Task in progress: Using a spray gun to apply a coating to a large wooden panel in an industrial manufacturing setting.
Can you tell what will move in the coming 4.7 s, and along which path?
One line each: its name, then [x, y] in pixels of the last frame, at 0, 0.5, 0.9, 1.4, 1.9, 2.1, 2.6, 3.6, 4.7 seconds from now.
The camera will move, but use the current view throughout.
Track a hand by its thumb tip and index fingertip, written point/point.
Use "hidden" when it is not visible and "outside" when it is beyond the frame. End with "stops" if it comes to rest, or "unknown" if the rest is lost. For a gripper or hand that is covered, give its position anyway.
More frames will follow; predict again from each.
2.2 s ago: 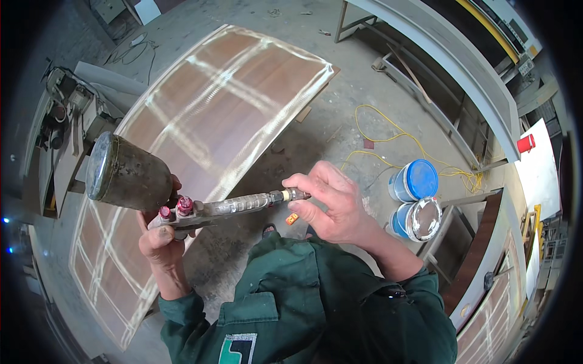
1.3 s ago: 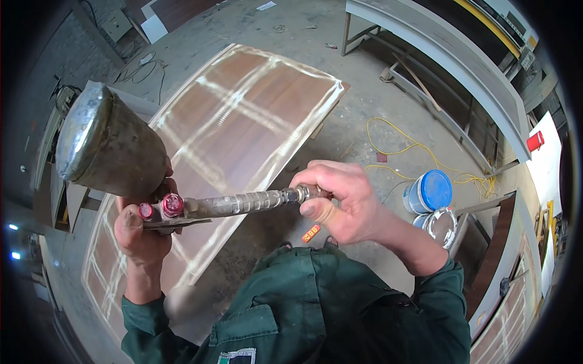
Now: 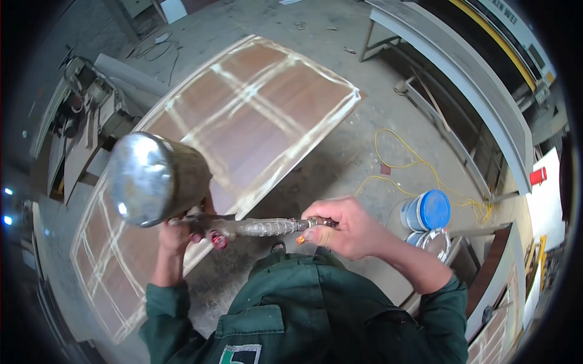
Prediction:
metal spray gun with paint cup: [196, 209] [242, 181] [247, 179] [240, 179] [248, 171] [247, 174] [250, 171] [247, 168] [245, 167]
air hose with metal quick coupler: [319, 222] [288, 204] [283, 212] [280, 213] [278, 210] [279, 211] [279, 212] [278, 207] [275, 200]
left hand: [191, 222]/[192, 176] [240, 181]/[241, 171] [247, 175]/[245, 163] [245, 173]/[238, 168] [252, 168]/[250, 178] [252, 170]/[250, 178] [260, 180]/[261, 159] [249, 175]/[248, 159] [256, 180]/[247, 158]
right hand: [305, 232]/[307, 228] [280, 206]/[282, 208] [275, 211]/[276, 214] [273, 212]/[275, 215] [275, 213]/[279, 204] [278, 214]/[280, 206] [280, 209]/[278, 211] [273, 210]/[279, 201] [272, 196]/[273, 204]

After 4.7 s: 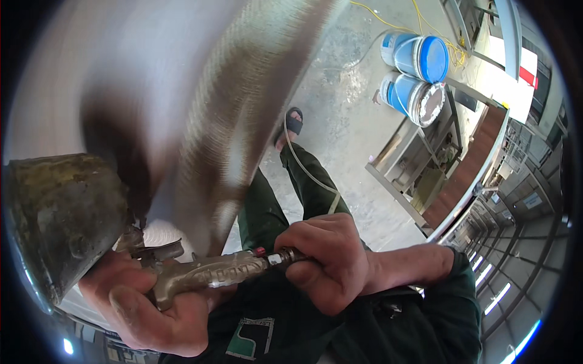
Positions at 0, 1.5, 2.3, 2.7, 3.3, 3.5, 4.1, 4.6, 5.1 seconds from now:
air hose with metal quick coupler: [293, 256] outside hidden hidden hidden hidden hidden hidden hidden
right hand: [288, 267]/[287, 251] outside unknown

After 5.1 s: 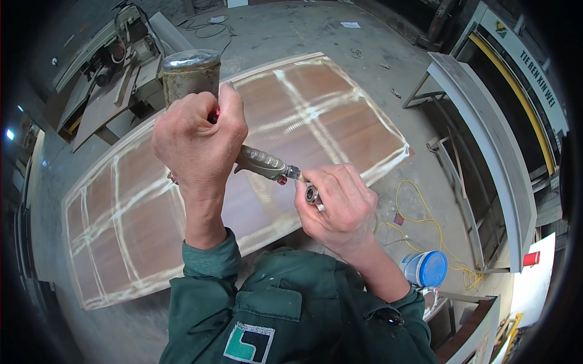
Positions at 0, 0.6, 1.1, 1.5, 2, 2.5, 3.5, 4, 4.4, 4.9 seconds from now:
metal spray gun with paint cup: [214, 123] [240, 130] [248, 128] [251, 129] [262, 121] [253, 132] [263, 149] [265, 156] [266, 164] [268, 172]
air hose with metal quick coupler: [312, 195] [342, 199] [347, 199] [339, 209] [347, 203] [355, 197] [331, 233] [333, 239] [332, 250] [335, 253]
strip of cream sealing tape: [302, 177] [316, 191] [319, 201] [320, 198] [323, 199] [326, 199] [315, 228] [309, 243] [304, 248] [307, 255]
left hand: [220, 95]/[214, 122] [258, 101]/[249, 117] [269, 102]/[261, 124] [274, 106]/[266, 125] [293, 102]/[277, 122] [281, 103]/[263, 124] [282, 127]/[260, 167] [287, 140]/[263, 176] [292, 148]/[268, 183] [293, 154]/[269, 188]
right hand: [308, 182]/[310, 172] [321, 194]/[322, 183] [329, 198]/[325, 191] [329, 204]/[325, 185] [331, 198]/[324, 188] [336, 193]/[351, 176] [328, 230]/[319, 208] [322, 238]/[316, 225] [322, 242]/[314, 232] [324, 246]/[315, 239]

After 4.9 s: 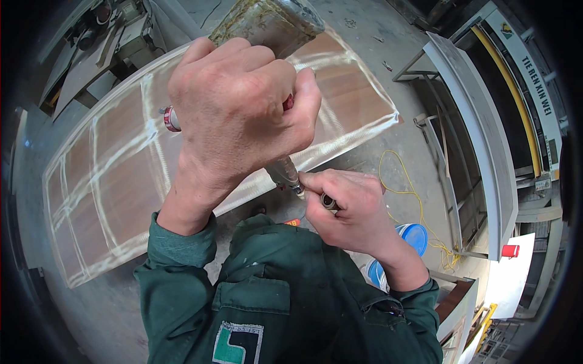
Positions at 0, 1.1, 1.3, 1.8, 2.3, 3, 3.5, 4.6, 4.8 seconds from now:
metal spray gun with paint cup: [260, 91] [266, 82] [278, 79] [263, 96] [250, 83] [274, 96] [299, 93] [305, 65] [302, 66]
air hose with metal quick coupler: [329, 202] [328, 191] [325, 185] [333, 189] [322, 185] hidden hidden [341, 173] [360, 182]
strip of cream sealing tape: [302, 195] [304, 187] [305, 183] [307, 202] [295, 200] [295, 216] hidden [323, 158] [334, 159]
left hand: [290, 76]/[260, 108] [287, 76]/[263, 107] [299, 80]/[278, 110] [279, 81]/[248, 98] [250, 87]/[229, 97] [320, 166]/[264, 126] [324, 145]/[283, 124] [321, 58]/[306, 87] [316, 44]/[294, 64]
right hand: [316, 194]/[307, 183] [313, 190]/[305, 170] [312, 181]/[306, 166] [314, 196]/[305, 171] [303, 195]/[286, 172] [301, 209]/[292, 216] [303, 191]/[299, 201] [333, 164]/[330, 153] [340, 172]/[339, 154]

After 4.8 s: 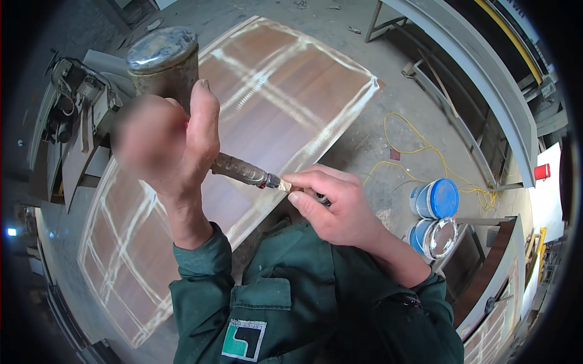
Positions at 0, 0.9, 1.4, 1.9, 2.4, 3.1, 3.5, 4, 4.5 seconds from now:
metal spray gun with paint cup: [191, 127] [182, 157] [174, 160] [164, 162] [164, 169] [166, 177] [161, 186] [173, 180] [143, 173]
air hose with metal quick coupler: [322, 199] [314, 188] [305, 200] [296, 210] [309, 211] hidden hidden [287, 262] [331, 255]
strip of cream sealing tape: [285, 187] [278, 208] [278, 188] [279, 188] [273, 200] [273, 224] [277, 229] [275, 237] [274, 207]
left hand: [196, 93]/[180, 134] [191, 119]/[179, 154] [180, 121]/[172, 156] [181, 130]/[171, 175] [181, 136]/[172, 185] [187, 145]/[169, 194] [175, 159]/[158, 206] [149, 144]/[155, 189] [134, 153]/[143, 193]
right hand: [297, 196]/[288, 179] [297, 189]/[301, 191] [280, 196]/[268, 177] [284, 189]/[273, 183] [284, 206]/[279, 195] [283, 224]/[286, 220] [284, 219]/[284, 217] [264, 243]/[270, 257] [322, 235]/[319, 252]

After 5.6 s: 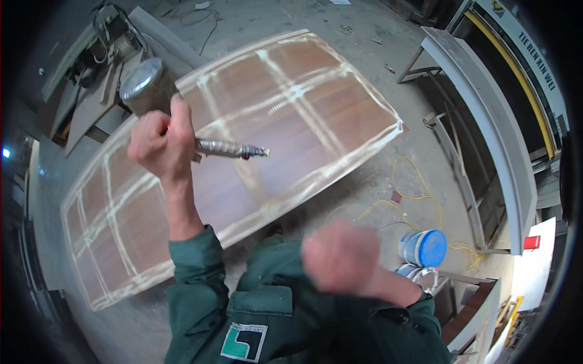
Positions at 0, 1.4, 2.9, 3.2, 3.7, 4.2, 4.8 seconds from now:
metal spray gun with paint cup: [178, 123] [178, 166] [178, 203] [180, 177] [195, 155] [204, 147] [229, 139]
air hose with metal quick coupler: hidden hidden [324, 252] [346, 221] [368, 186] [358, 237] [347, 240]
strip of cream sealing tape: [266, 152] [294, 211] [298, 228] [299, 225] [371, 182] [342, 228] [327, 271]
left hand: [180, 101]/[176, 132] [176, 175]/[180, 196] [193, 225]/[190, 224] [171, 179]/[182, 191] [162, 129]/[179, 165] [161, 115]/[177, 150] [204, 93]/[213, 135]
right hand: [310, 238]/[319, 240] [308, 212]/[291, 216] [302, 234]/[306, 209] [301, 235]/[313, 206] [362, 191]/[361, 185] [346, 234]/[348, 220] [313, 235]/[310, 214]

